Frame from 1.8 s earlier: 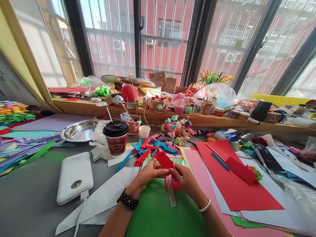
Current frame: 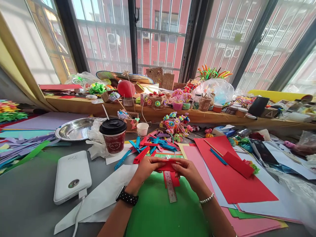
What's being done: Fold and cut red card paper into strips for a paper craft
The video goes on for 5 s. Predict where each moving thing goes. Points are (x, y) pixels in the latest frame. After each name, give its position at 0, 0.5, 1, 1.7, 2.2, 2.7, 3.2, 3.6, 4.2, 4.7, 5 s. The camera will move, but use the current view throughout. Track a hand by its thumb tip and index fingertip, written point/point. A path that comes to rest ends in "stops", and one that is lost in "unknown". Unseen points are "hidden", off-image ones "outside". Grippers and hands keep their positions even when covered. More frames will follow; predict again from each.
right hand: (173, 164)/(169, 161) (175, 160)/(172, 162) (176, 162)/(171, 161) (175, 162)/(170, 159) (172, 163)/(169, 163) (173, 161)/(170, 166) (173, 160)/(173, 169) (172, 160)/(171, 166) (174, 159)/(173, 166) (172, 161)/(171, 168) (170, 164)/(170, 170)

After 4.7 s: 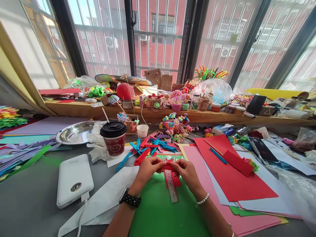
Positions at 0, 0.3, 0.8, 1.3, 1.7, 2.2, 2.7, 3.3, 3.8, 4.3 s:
red card paper piece: (168, 166) (167, 166) (166, 164) (167, 165) (167, 164) (168, 170) (169, 174) (167, 177) (167, 165) (168, 164)
left hand: (168, 163)/(165, 165) (166, 160)/(164, 161) (168, 160)/(162, 153) (169, 163)/(162, 155) (169, 162)/(162, 155) (170, 164)/(164, 155) (174, 171)/(168, 159) (173, 176)/(170, 165) (168, 165)/(166, 164) (165, 166)/(168, 162)
right hand: (172, 162)/(172, 169) (171, 164)/(172, 171) (170, 165)/(170, 172) (170, 165)/(171, 171) (169, 166)/(171, 170) (167, 169)/(169, 175) (173, 162)/(174, 168) (171, 166)/(172, 167) (175, 164)/(172, 162) (174, 164)/(171, 163)

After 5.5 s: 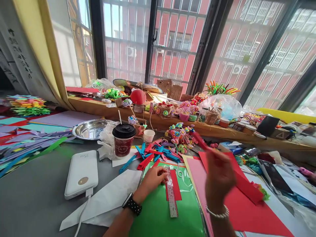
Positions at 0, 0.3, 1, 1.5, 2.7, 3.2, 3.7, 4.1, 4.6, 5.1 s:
red card paper piece: (201, 143) (164, 161) stops
red card paper piece: (175, 186) (175, 186) (174, 186) (175, 184) (169, 174) (168, 169) (167, 167) (179, 187) (175, 179) (174, 179)
short metal ruler: (171, 197) (171, 200) (161, 201) (162, 197) (164, 193) stops
left hand: (169, 174)/(169, 176) (170, 178)/(172, 177) (172, 191)/(173, 172) (170, 184)/(171, 167) (168, 164)/(168, 164) (169, 165)/(170, 167) (168, 166)/(169, 168) (178, 179)/(177, 184) (174, 172)/(174, 177) (173, 171)/(173, 177)
right hand: (206, 160)/(209, 154) (175, 174)/(171, 171) (174, 187)/(173, 169) (176, 179)/(177, 178) (174, 174)/(173, 164) (177, 177)/(171, 165) (173, 178)/(168, 171) (177, 172)/(173, 175) (175, 175)/(172, 177) (174, 177)/(174, 181)

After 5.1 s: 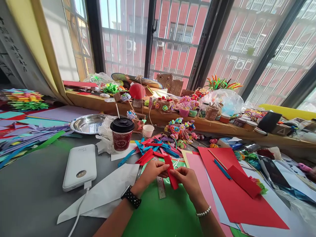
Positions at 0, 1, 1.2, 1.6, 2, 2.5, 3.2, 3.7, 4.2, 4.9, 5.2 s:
red card paper piece: (171, 172) (171, 171) (172, 177) (173, 178) (172, 176) (173, 178) (171, 177) (170, 176) (165, 174) (164, 164) (164, 161)
small metal scissors: hidden (175, 164) (175, 164) (175, 164) (175, 164) (175, 164) (175, 164) (175, 164) (175, 164) (181, 173) (180, 174)
left hand: (171, 165)/(171, 171) (171, 167)/(170, 168) (172, 169)/(170, 170) (173, 172)/(171, 174) (169, 169)/(168, 171) (169, 172)/(168, 175) (164, 170)/(164, 174) (164, 171)/(164, 173) (165, 168)/(163, 171) (166, 164)/(162, 161) (167, 163)/(162, 160)
right hand: (172, 171)/(172, 175) (173, 169)/(172, 174) (173, 174)/(174, 179) (172, 173)/(172, 177) (176, 173)/(175, 177) (175, 173)/(174, 177) (175, 174)/(175, 178) (176, 173)/(178, 178) (181, 164)/(181, 167) (182, 175)/(185, 176) (185, 179)/(186, 178)

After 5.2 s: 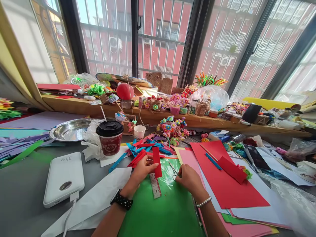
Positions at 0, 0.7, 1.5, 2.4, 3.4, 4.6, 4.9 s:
red card paper piece: (157, 162) (154, 158) stops
small metal scissors: (174, 172) (172, 161) (163, 172) (162, 174) (163, 168) (170, 165) (174, 160)
left hand: (160, 164)/(155, 160) (157, 159)/(155, 155) (156, 158)/(154, 155) (156, 160)/(152, 155) stops
right hand: (179, 177)/(180, 175) (172, 167)/(170, 169) (158, 176)/(166, 181) (158, 176)/(163, 182) (163, 170)/(166, 179) (170, 169)/(172, 174) (171, 163)/(173, 171)

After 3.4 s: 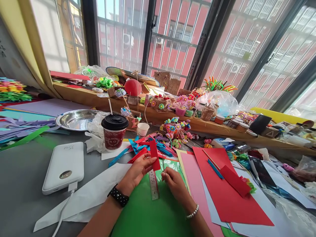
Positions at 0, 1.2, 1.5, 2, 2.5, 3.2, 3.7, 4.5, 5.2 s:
red card paper piece: (155, 155) (155, 159) (156, 157) (155, 156) (156, 156) (156, 160) (157, 162) (159, 181) (159, 175)
small metal scissors: (164, 169) (171, 167) (176, 162) (171, 175) (175, 161) (172, 164) (173, 163) (175, 160) hidden
left hand: (156, 159)/(152, 155) (158, 161)/(155, 155) (158, 161)/(154, 155) (159, 162)/(155, 154) (159, 161)/(155, 155) (160, 159)/(158, 158) (161, 162)/(159, 159) (167, 173)/(166, 176) (168, 174)/(166, 177)
right hand: (164, 171)/(166, 181) (171, 170)/(172, 176) (172, 165)/(173, 174) (171, 174)/(175, 182) (180, 162)/(179, 169) (170, 168)/(172, 177) (170, 165)/(172, 173) (170, 165)/(172, 174) (168, 167)/(167, 172)

